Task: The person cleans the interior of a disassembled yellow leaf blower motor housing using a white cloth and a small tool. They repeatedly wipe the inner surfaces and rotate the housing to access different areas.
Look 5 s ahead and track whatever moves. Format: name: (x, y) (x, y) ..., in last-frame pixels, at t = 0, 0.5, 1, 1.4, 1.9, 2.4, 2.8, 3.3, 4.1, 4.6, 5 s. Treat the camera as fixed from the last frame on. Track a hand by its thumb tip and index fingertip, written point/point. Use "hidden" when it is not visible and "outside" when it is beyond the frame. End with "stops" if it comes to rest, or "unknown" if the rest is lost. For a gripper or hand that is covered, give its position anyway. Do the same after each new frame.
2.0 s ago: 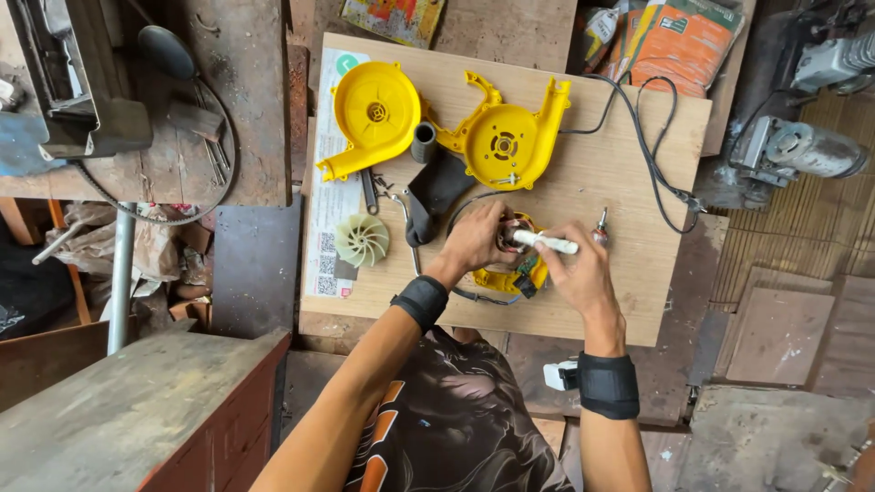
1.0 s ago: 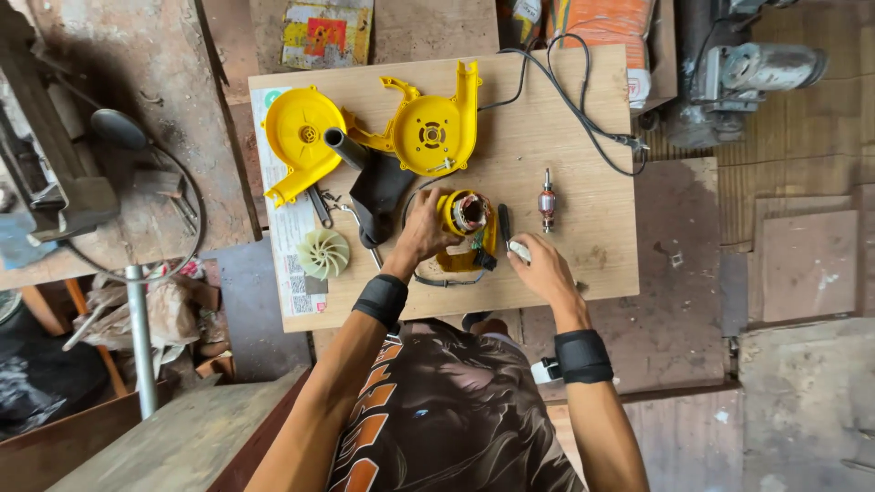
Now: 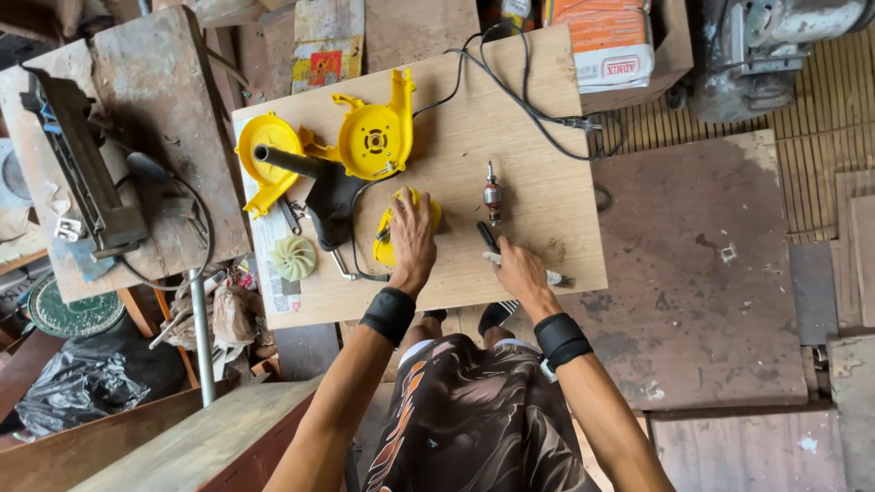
yellow motor housing with copper coils: (407, 225) (425, 225) (418, 226) (419, 222) (420, 223) (415, 229) (418, 231) (420, 227) (419, 224) (414, 229) (381, 222)
tool wrapped in white cloth: (525, 268) (525, 267) (493, 229) (466, 214) (441, 228) (434, 213) (433, 219) (458, 204) (458, 204) (476, 213) (518, 237)
left hand: (416, 235)/(421, 194) (440, 231)/(406, 194) (441, 234)/(404, 190) (433, 236)/(402, 192) (431, 242)/(404, 200) (427, 242)/(403, 197) (431, 242)/(405, 198) (434, 241)/(405, 199) (434, 239)/(402, 198) (443, 233)/(402, 190) (393, 222)/(350, 192)
right hand: (494, 261)/(502, 244) (496, 264)/(503, 241) (499, 239)/(494, 207) (478, 241)/(474, 208) (452, 258)/(461, 246) (442, 247)/(459, 239) (448, 250)/(459, 240) (480, 241)/(486, 224) (489, 235)/(496, 217) (503, 245)/(509, 230) (503, 232)/(504, 218)

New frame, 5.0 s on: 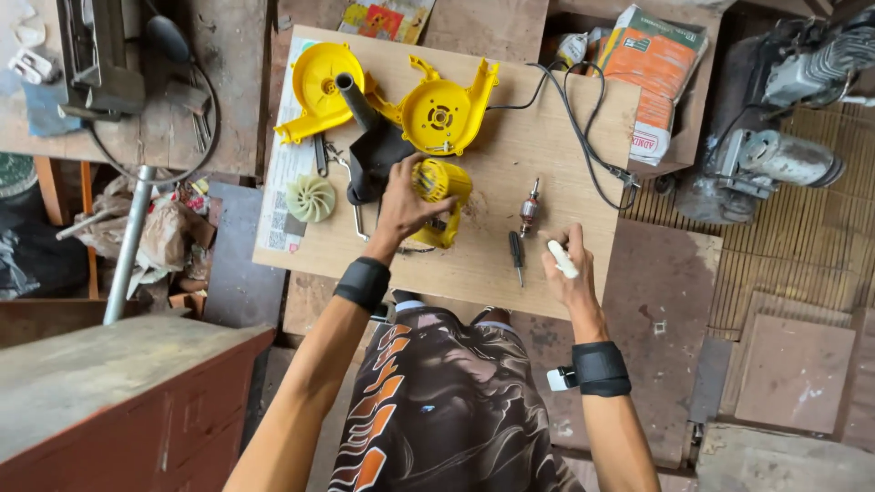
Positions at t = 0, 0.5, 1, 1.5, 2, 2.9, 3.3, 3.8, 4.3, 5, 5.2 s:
yellow motor housing with copper coils: (440, 197) (411, 186) (420, 203) (409, 203) (428, 202) (439, 198) (439, 192) (440, 196) (437, 195) (430, 194) (438, 191)
tool wrapped in white cloth: (562, 258) (477, 210) (451, 195) (485, 184) (481, 205) (505, 195) (480, 195) (508, 192) (479, 178) (432, 175) (471, 174)
left hand: (452, 201)/(421, 155) (400, 177)/(397, 152) (416, 185)/(421, 172) (409, 190)/(396, 169) (424, 182)/(405, 170) (421, 176)/(422, 172) (442, 196)/(432, 151) (432, 199)/(432, 161) (431, 200)/(429, 160) (423, 206)/(423, 155) (424, 207)/(423, 156)
right hand: (550, 249)/(556, 237) (477, 214)/(469, 181) (454, 208)/(460, 194) (479, 205)/(483, 205) (478, 220)/(488, 221) (493, 212)/(498, 208) (470, 204)/(480, 205) (496, 178)/(498, 181) (462, 168)/(464, 171) (424, 175)/(431, 175) (459, 174)/(467, 178)

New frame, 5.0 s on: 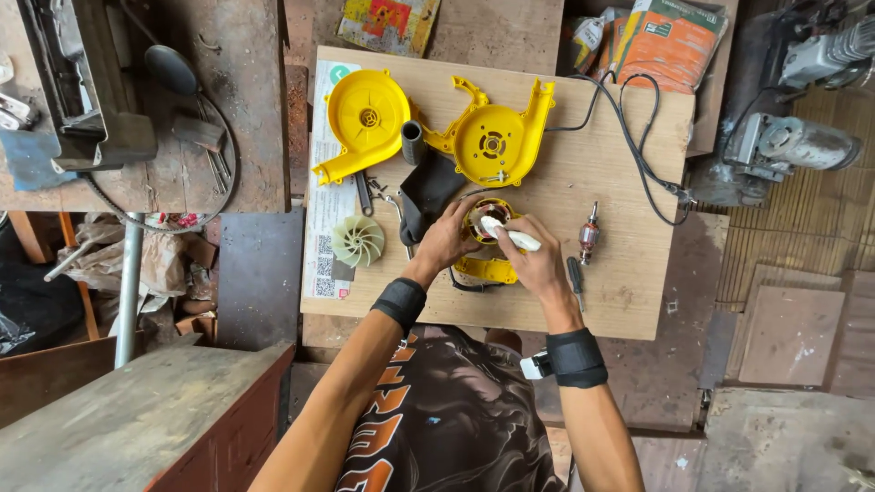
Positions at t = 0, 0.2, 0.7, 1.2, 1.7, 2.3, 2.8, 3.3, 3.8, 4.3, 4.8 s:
tool wrapped in white cloth: (510, 234) (559, 237) (552, 231) (573, 220) (564, 249) (534, 257) (508, 278) (530, 288) (515, 288) (546, 262) (520, 246)
left hand: (482, 252)/(478, 197) (482, 252)/(477, 197) (496, 250)/(491, 203) (497, 250)/(489, 206) (500, 251)/(483, 207) (488, 252)/(473, 209) (484, 252)/(468, 205) (487, 253)/(468, 204) (489, 257)/(464, 206) (484, 257)/(466, 215) (483, 251)/(473, 215)
right hand: (501, 236)/(507, 233) (546, 237)/(553, 239) (544, 223)/(550, 227) (566, 219)/(566, 222) (553, 250)/(555, 251) (525, 249)/(533, 260) (498, 266)/(507, 273) (518, 275)/(524, 286) (505, 274)/(513, 286) (539, 261)/(545, 247) (510, 252)/(516, 221)

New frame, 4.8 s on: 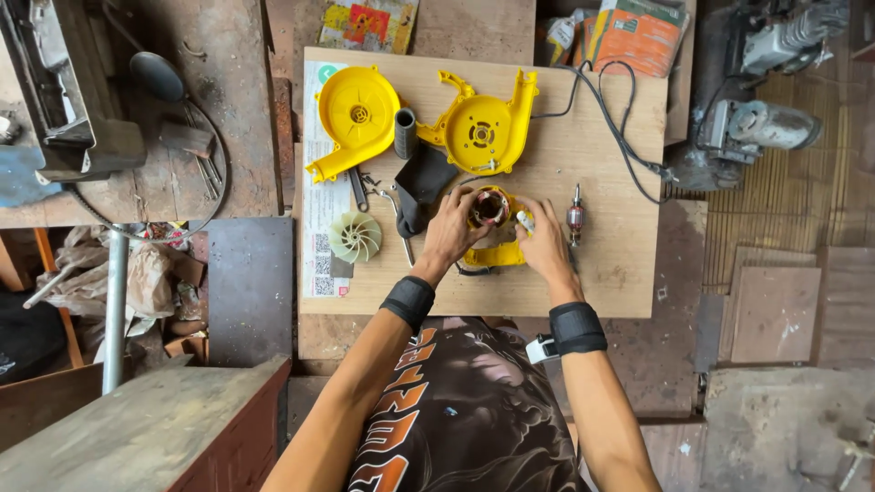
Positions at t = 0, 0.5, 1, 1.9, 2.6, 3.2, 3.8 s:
tool wrapped in white cloth: (525, 220) (514, 207) (516, 201) (511, 200) (504, 204) (512, 199) (523, 198)
right hand: (516, 227)/(520, 196) (503, 227)/(495, 185) (503, 222)/(493, 184) (505, 224)/(498, 187) (499, 225)/(493, 188) (501, 225)/(495, 189) (508, 222)/(503, 184)

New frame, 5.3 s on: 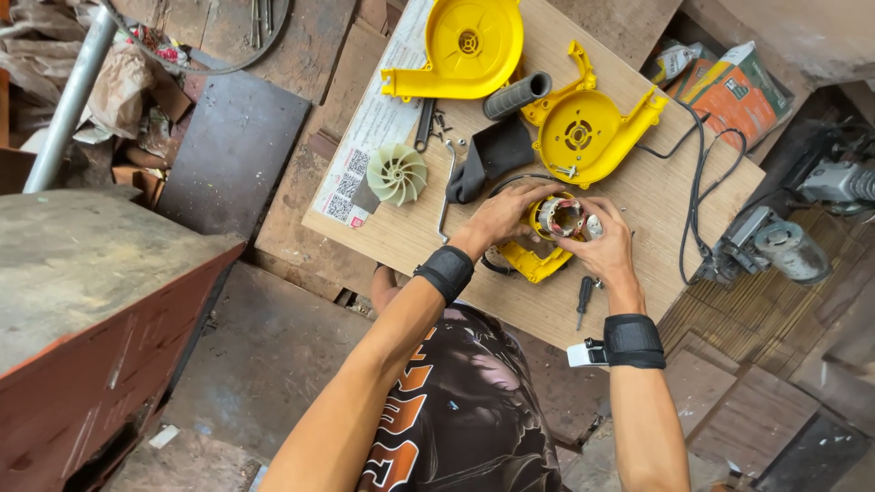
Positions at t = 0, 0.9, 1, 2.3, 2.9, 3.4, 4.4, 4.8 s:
yellow motor housing with copper coils: (545, 234) (550, 233) (551, 233) (569, 246) (564, 251) (561, 252) (568, 246) (574, 245)
tool wrapped in white cloth: (592, 227) (588, 223) (590, 223) (628, 264) (600, 243) (599, 238) (634, 280) (620, 290)
left hand: (533, 242)/(562, 183) (545, 240)/(566, 184) (542, 237)/(568, 185) (568, 245)/(589, 203) (566, 248)/(587, 208) (565, 246)/(588, 208) (554, 251)/(576, 201) (559, 250)/(600, 208)
right hand: (559, 238)/(577, 200) (560, 242)/(578, 202) (560, 244)/(576, 203) (621, 252)/(621, 252) (581, 244)/(600, 233) (583, 239)/(601, 227) (643, 279)/(638, 279) (632, 290)/(622, 289)

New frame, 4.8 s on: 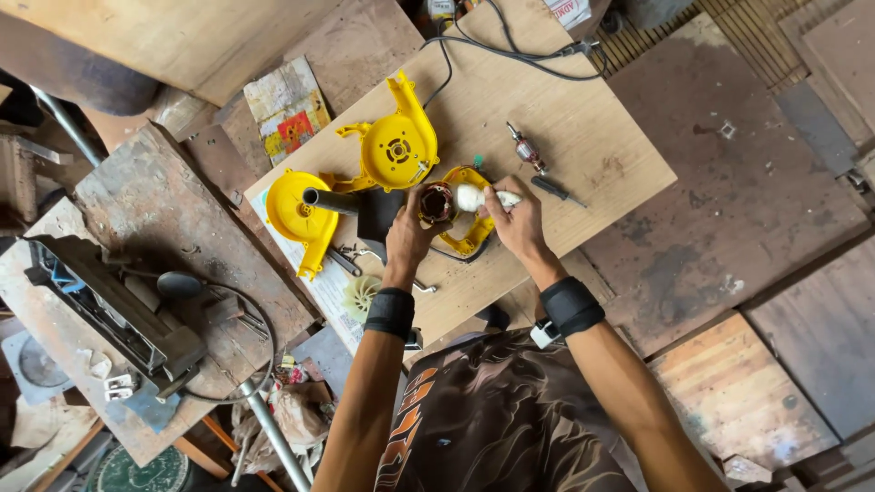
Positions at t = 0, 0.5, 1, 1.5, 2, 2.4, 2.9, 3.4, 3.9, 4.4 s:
tool wrapped in white cloth: (485, 198) (481, 201) (477, 212) (481, 210) (482, 204) (507, 199) (479, 207) (482, 179) (471, 181) (462, 169)
left hand: (450, 227)/(425, 185) (449, 228)/(424, 186) (444, 229)/(421, 185) (442, 232)/(424, 188) (446, 233)/(428, 188) (448, 236)/(428, 190) (454, 234)/(422, 198) (457, 226)/(423, 200) (440, 219)/(433, 214) (443, 220)/(437, 216)
right hand: (487, 190)/(490, 195) (481, 187)/(485, 194) (476, 200)/(480, 209) (481, 201)/(485, 210) (485, 197)/(488, 202) (506, 199)/(508, 200) (477, 195)/(484, 198) (466, 179)/(476, 178) (456, 191)/(461, 186) (452, 190)/(457, 186)

